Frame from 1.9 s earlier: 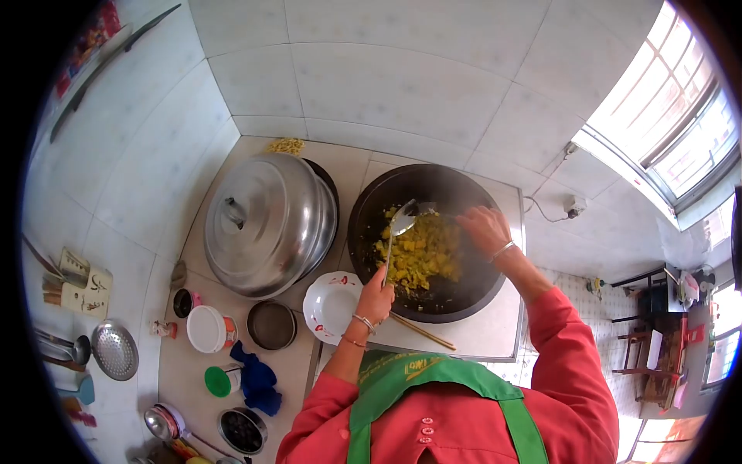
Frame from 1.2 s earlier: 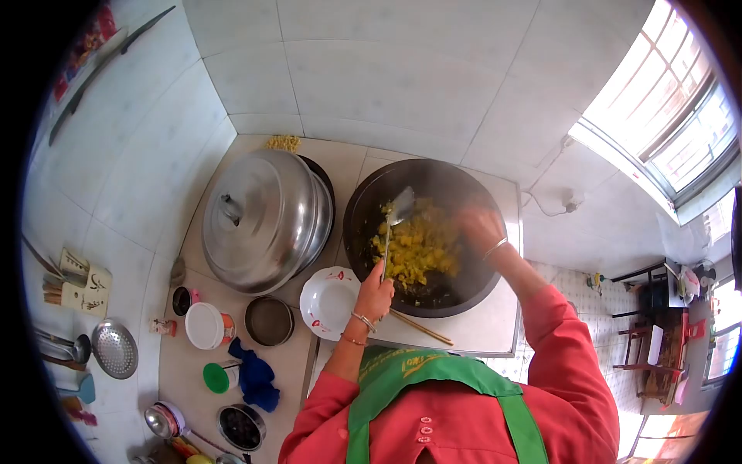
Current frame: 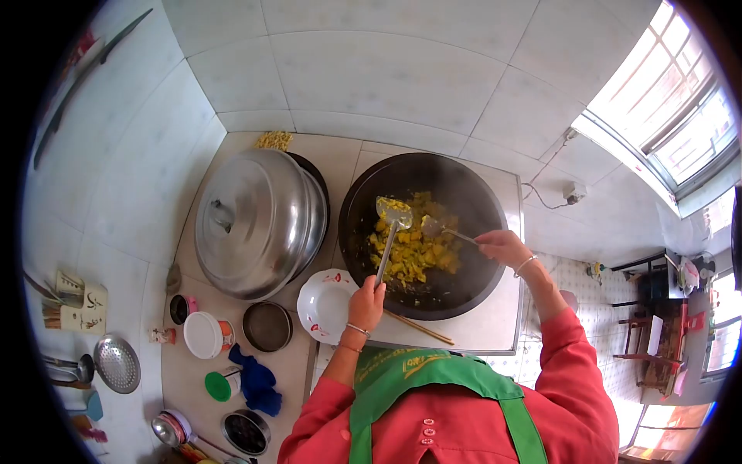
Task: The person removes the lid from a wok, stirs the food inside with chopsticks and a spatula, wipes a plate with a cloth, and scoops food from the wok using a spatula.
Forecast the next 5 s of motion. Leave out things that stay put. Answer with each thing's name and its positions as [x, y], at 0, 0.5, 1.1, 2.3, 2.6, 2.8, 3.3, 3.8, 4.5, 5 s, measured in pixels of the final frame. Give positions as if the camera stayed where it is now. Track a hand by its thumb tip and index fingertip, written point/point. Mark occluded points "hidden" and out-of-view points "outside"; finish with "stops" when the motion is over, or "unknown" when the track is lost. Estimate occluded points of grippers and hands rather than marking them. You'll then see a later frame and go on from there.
long metal spatula: [390, 244] [395, 244] [415, 262] [414, 263] [384, 254] [376, 259] [360, 289] [354, 283] [358, 262] [357, 262]
metal spoon: [452, 233] [450, 227] [437, 216] [446, 225] [451, 221] [468, 239] hidden hidden [402, 235] [397, 222]
yellow stir-fried food: [414, 242] [414, 242] [414, 242] [414, 242] [414, 242] [414, 242] [399, 247] [403, 243] [395, 242] [391, 250]
left hand: [384, 285]/[378, 279] [383, 287]/[376, 279] [390, 296]/[383, 289] [393, 293]/[385, 289] [384, 291]/[381, 289] [383, 294]/[386, 291] [373, 319]/[381, 312] [365, 310]/[376, 305] [373, 283]/[381, 279] [374, 282]/[381, 278]
right hand: [484, 247]/[479, 241] [481, 239]/[476, 236] [462, 221]/[458, 218] [470, 233]/[466, 230] [472, 232]/[470, 228] [482, 242]/[483, 239] [435, 253]/[437, 249] [465, 230]/[467, 227] [421, 232]/[417, 230] [421, 218]/[419, 218]

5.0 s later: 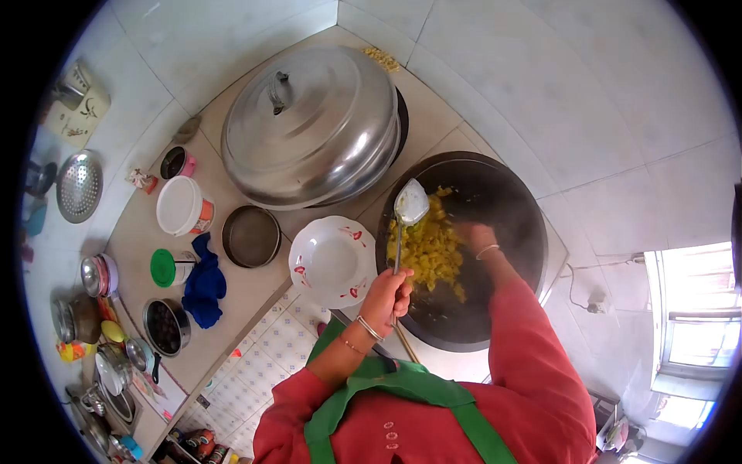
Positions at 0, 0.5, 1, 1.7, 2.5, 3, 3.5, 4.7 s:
metal spoon: [449, 220] hidden hidden hidden hidden [454, 230] [439, 261] hidden
yellow stir-fried food: [430, 246] [427, 247] [432, 236] [435, 231] [441, 232] [444, 233] [448, 228] [434, 251]
left hand: [403, 275]/[413, 275] [407, 282]/[412, 280] [408, 283]/[418, 283] [408, 290]/[413, 293] [406, 287]/[412, 288] [404, 283]/[410, 283] [411, 298]/[409, 296] [411, 284]/[417, 284]
right hand: [474, 234]/[471, 231] [469, 281]/[469, 278] [480, 284]/[480, 282] [455, 252]/[452, 249] [465, 282]/[462, 284] [459, 250]/[461, 253] [448, 269]/[446, 267] [468, 264]/[465, 260]

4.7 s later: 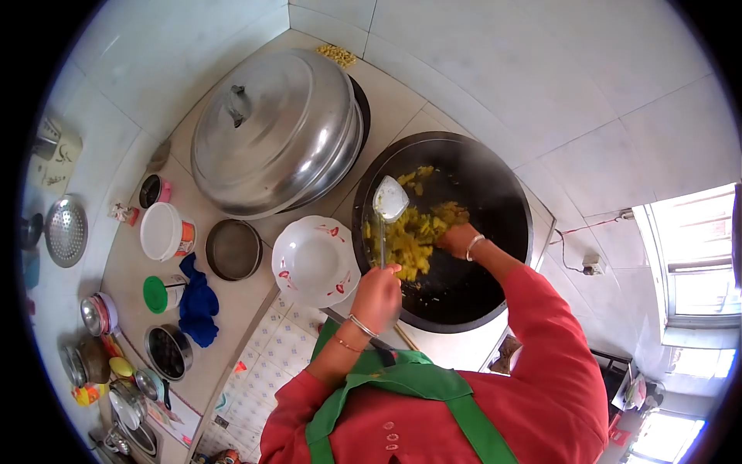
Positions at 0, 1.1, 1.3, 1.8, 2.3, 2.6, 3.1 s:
long metal spatula: [383, 238] [381, 245] [379, 243] [377, 249] [379, 248] [377, 250] [373, 258]
yellow stir-fried food: [412, 235] [419, 232] [422, 231] [428, 230] [426, 234] [421, 241] [424, 245]
left hand: [390, 272]/[397, 270] [389, 279]/[397, 277] [388, 279]/[395, 278] [388, 284]/[396, 281] [389, 282]/[397, 280] [387, 284]/[395, 282] [378, 294]/[388, 291]
right hand: [450, 244]/[447, 240] [449, 271]/[450, 271] [472, 231]/[474, 233] [463, 266]/[463, 261] [460, 230]/[462, 230] [454, 242]/[454, 240] [481, 297]/[478, 293]

